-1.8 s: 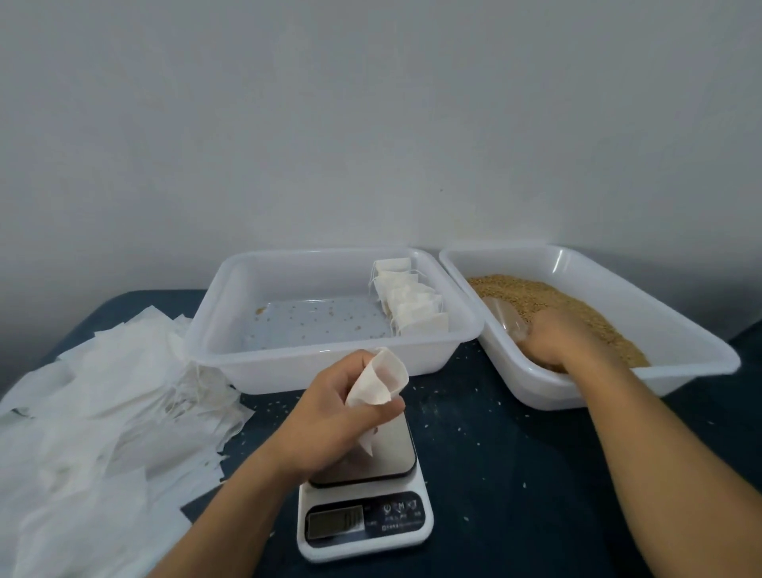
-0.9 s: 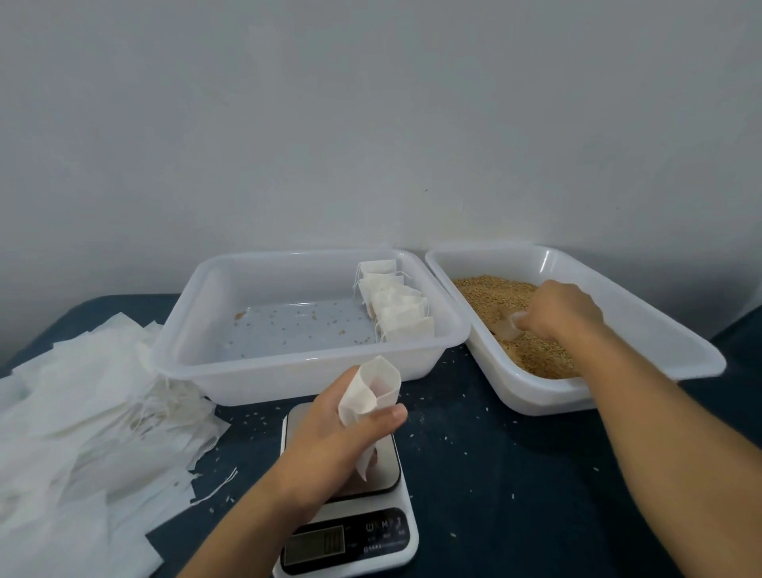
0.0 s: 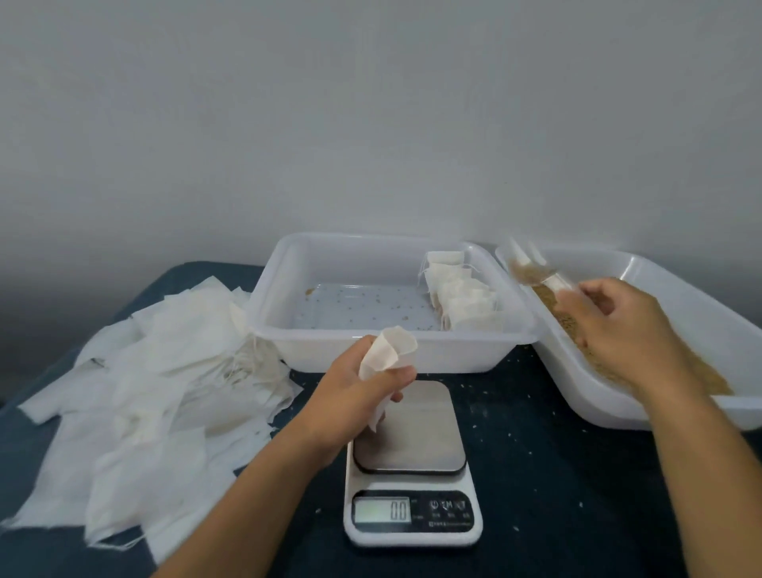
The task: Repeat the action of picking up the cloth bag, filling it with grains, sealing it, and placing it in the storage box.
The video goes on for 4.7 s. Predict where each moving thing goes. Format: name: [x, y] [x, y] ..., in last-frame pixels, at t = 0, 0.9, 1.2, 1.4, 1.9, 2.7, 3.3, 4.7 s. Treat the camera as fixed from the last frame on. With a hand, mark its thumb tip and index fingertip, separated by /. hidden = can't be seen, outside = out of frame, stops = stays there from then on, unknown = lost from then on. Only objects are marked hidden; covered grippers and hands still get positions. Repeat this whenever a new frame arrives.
clear plastic scoop: [535, 267] [475, 353] [462, 346] [459, 341] [501, 300] [576, 327] [580, 283] [454, 343]
left hand: [413, 369]/[411, 352] [410, 389]/[393, 378] [412, 388]/[400, 373] [412, 387]/[402, 371] [409, 379]/[397, 369] [421, 388]/[414, 371] [419, 385]/[414, 370] [407, 383]/[400, 362]
right hand: [560, 287]/[561, 292] [527, 360]/[513, 330] [514, 341]/[504, 319] [505, 336]/[497, 314] [549, 300]/[532, 257] [580, 328]/[603, 342] [605, 297]/[612, 331] [521, 332]/[480, 300]

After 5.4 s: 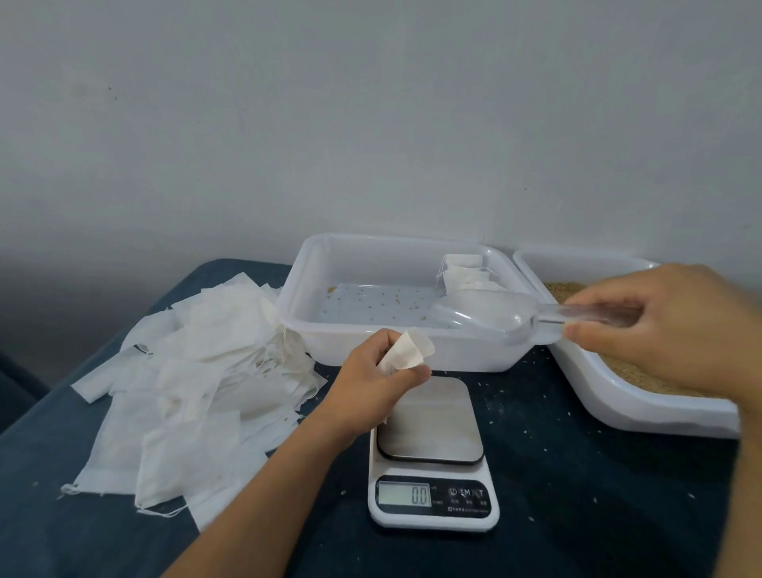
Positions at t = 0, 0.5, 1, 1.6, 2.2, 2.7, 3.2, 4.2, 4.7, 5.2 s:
clear plastic scoop: [506, 316] [434, 276] [465, 255] [477, 266] [437, 297] [432, 316] [498, 281] [430, 324] [423, 320] [473, 287]
white cloth drawstring bag: [402, 360] [405, 381] [433, 371] [437, 365] [430, 384] [431, 401] [430, 404] [429, 402] [428, 404] [436, 405]
left hand: [427, 367]/[413, 358] [436, 382]/[452, 372] [448, 376]/[467, 352] [424, 342]/[434, 357] [420, 378]/[419, 371] [414, 393]/[417, 369] [365, 356]/[369, 353] [394, 365]/[393, 361] [403, 379]/[406, 367] [431, 375]/[429, 380]
right hand: [566, 332]/[555, 316] [436, 371]/[464, 374] [455, 350]/[490, 361] [458, 343]/[486, 354] [443, 372]/[461, 371] [446, 387]/[466, 383] [492, 331]/[495, 340] [448, 377]/[485, 386] [443, 369]/[471, 378] [465, 347]/[496, 362]

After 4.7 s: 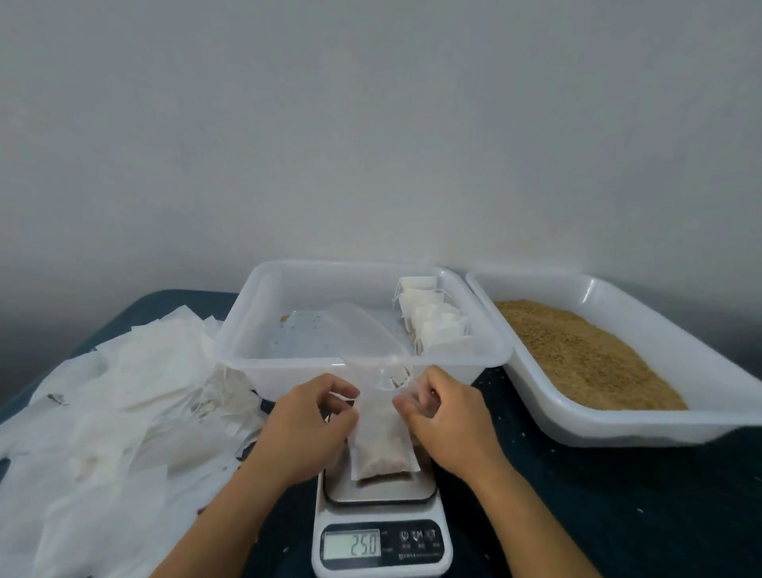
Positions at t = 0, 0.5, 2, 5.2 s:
clear plastic scoop: [371, 348] [422, 309] [501, 284] hidden
white cloth drawstring bag: [381, 436] [388, 436] [393, 290] [386, 295]
white cloth drawstring bag: [101, 515] hidden hidden [242, 398]
left hand: [353, 411]/[356, 398] [380, 406]/[377, 412] [389, 274]/[390, 278] [335, 431]/[335, 408]
right hand: [394, 398]/[421, 406] [413, 374]/[444, 388] [471, 341]/[479, 342] [270, 391]/[297, 389]

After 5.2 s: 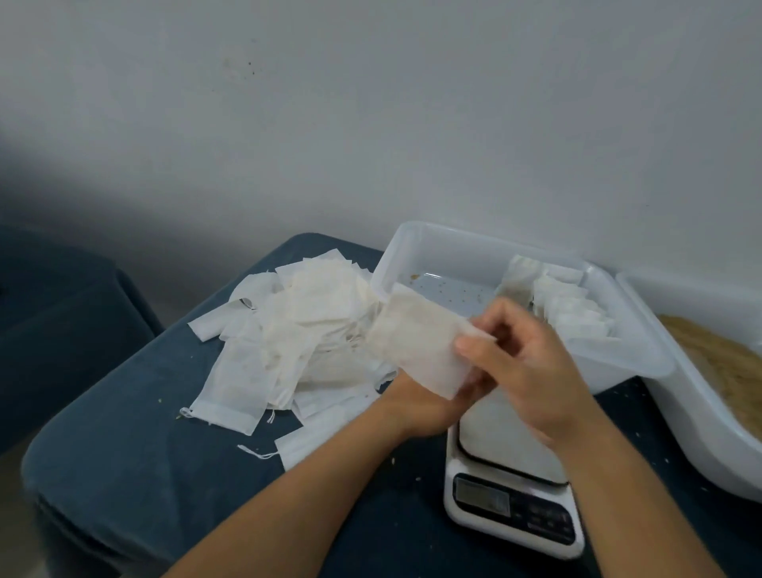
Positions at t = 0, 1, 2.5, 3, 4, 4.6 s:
white cloth drawstring bag: [425, 340] [483, 365] [496, 385] [498, 407] [503, 370] [488, 373]
left hand: [480, 394]/[486, 373] [485, 362]/[465, 379] [505, 390]/[482, 397] [501, 400]/[480, 406] [504, 374]/[481, 393] [495, 377]/[476, 396]
right hand: [457, 341]/[480, 345] [520, 365]/[528, 337] [504, 386]/[498, 373] [495, 405]/[501, 398] [522, 370]/[528, 344] [510, 379]/[508, 371]

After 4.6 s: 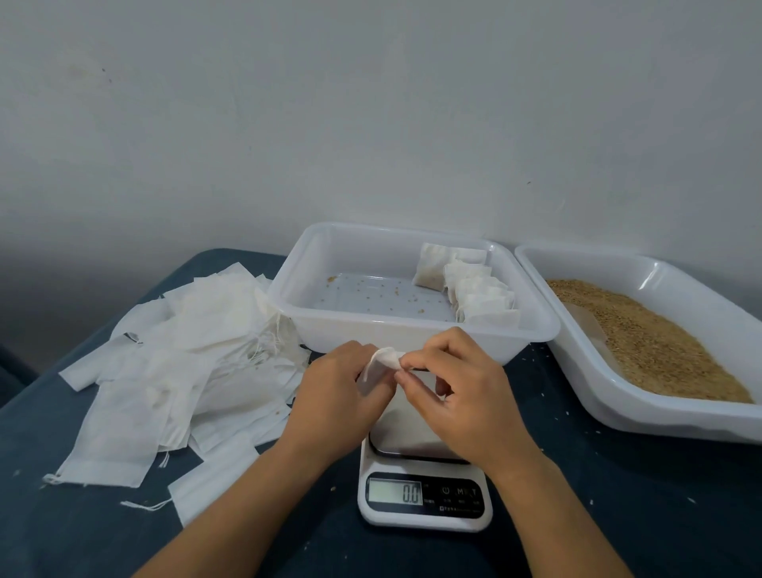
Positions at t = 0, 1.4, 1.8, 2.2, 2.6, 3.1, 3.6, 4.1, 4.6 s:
clear plastic scoop: [591, 329] [591, 329] [591, 329] [591, 329] [588, 328] [587, 327] [623, 335] [593, 322] [597, 311]
white cloth drawstring bag: [383, 367] [387, 381] [382, 385] [393, 370] [414, 355] [464, 359] [455, 375] [439, 359] [413, 350]
left hand: [393, 369]/[373, 393] [419, 418]/[440, 399] [410, 418]/[424, 402] [418, 410]/[431, 392] [439, 388]/[443, 364] [493, 393]/[491, 373] [484, 403]/[478, 381] [466, 379]/[465, 361] [442, 368]/[441, 344]
right hand: [403, 369]/[402, 361] [416, 369]/[403, 351] [402, 384]/[402, 406] [408, 384]/[394, 365] [527, 278]/[519, 263] [600, 343]/[610, 358] [640, 325]/[675, 320] [588, 318]/[616, 332] [605, 306]/[630, 321]

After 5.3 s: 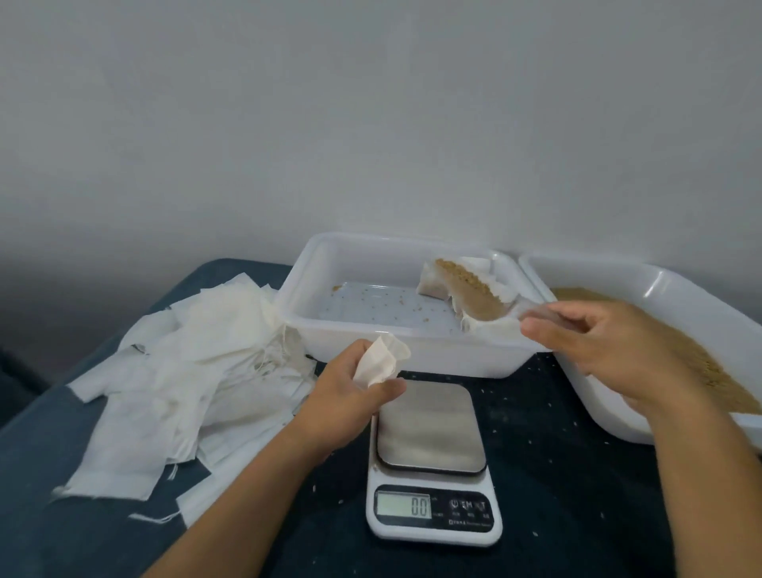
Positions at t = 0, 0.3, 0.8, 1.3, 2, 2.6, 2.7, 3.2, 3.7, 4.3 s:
clear plastic scoop: [482, 298] [451, 350] [446, 359] [439, 360] [437, 362] [438, 359] [439, 359] [435, 358] [416, 301] [406, 277]
white cloth drawstring bag: [380, 364] [372, 365] [377, 375] [376, 379] [378, 381] [374, 378] [373, 378] [368, 369] [356, 352] [394, 402]
left hand: [401, 379]/[393, 362] [394, 378]/[387, 359] [396, 388]/[391, 368] [400, 391]/[392, 377] [401, 392]/[392, 379] [401, 388]/[387, 381] [401, 388]/[387, 382] [393, 379]/[389, 362] [386, 367]/[381, 355] [426, 393]/[445, 377]
right hand: [520, 326]/[517, 310] [507, 372]/[496, 341] [509, 379]/[492, 337] [496, 376]/[494, 341] [492, 376]/[498, 343] [498, 379]/[495, 338] [503, 379]/[495, 340] [496, 382]/[490, 361] [456, 352]/[458, 362] [406, 373]/[433, 367]

